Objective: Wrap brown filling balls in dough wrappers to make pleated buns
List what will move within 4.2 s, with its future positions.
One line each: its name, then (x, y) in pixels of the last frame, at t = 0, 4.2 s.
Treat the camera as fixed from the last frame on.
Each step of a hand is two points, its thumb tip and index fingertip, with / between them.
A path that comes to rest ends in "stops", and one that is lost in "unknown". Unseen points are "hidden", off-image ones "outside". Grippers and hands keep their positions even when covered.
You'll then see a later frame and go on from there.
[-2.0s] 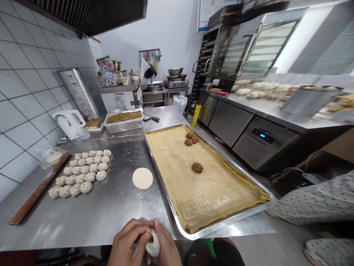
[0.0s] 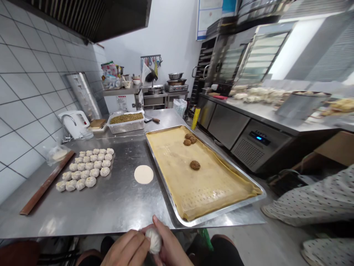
pleated white bun: (153, 240) (97, 187)
right hand: (153, 215)/(142, 235) (191, 220)/(153, 204)

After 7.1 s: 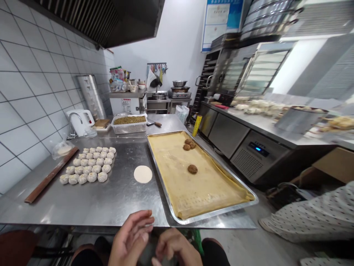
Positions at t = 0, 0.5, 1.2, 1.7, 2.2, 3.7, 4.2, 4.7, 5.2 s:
round dough wrapper: (143, 174) (145, 174) (143, 210) (134, 213) (131, 197) (127, 207) (110, 203) (135, 207) (137, 199)
round dough wrapper: hidden hidden hidden hidden hidden (141, 207) (142, 175) stops
left hand: (145, 231)/(148, 214) (140, 171)/(139, 168) (142, 193)/(143, 194) (125, 200)/(127, 203) (139, 203)/(140, 207) (123, 199)/(125, 198) (108, 195)/(106, 190) (130, 208)/(131, 199) (132, 224)/(138, 214)

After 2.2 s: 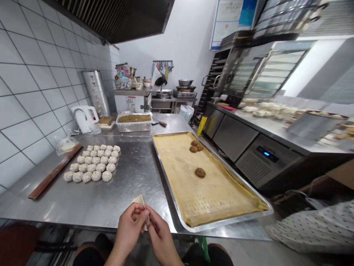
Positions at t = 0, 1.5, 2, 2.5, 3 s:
round dough wrapper: (139, 202) (135, 213) (116, 208) (144, 215) (143, 206)
round dough wrapper: hidden (148, 213) (149, 177) stops
left hand: (147, 209)/(146, 213) (130, 204)/(131, 202) (114, 198)/(111, 192) (137, 213)/(138, 203) (138, 230)/(145, 220)
right hand: (148, 220)/(145, 204) (155, 200)/(148, 202) (147, 183)/(153, 173) (148, 198)/(146, 198) (152, 198)/(150, 188)

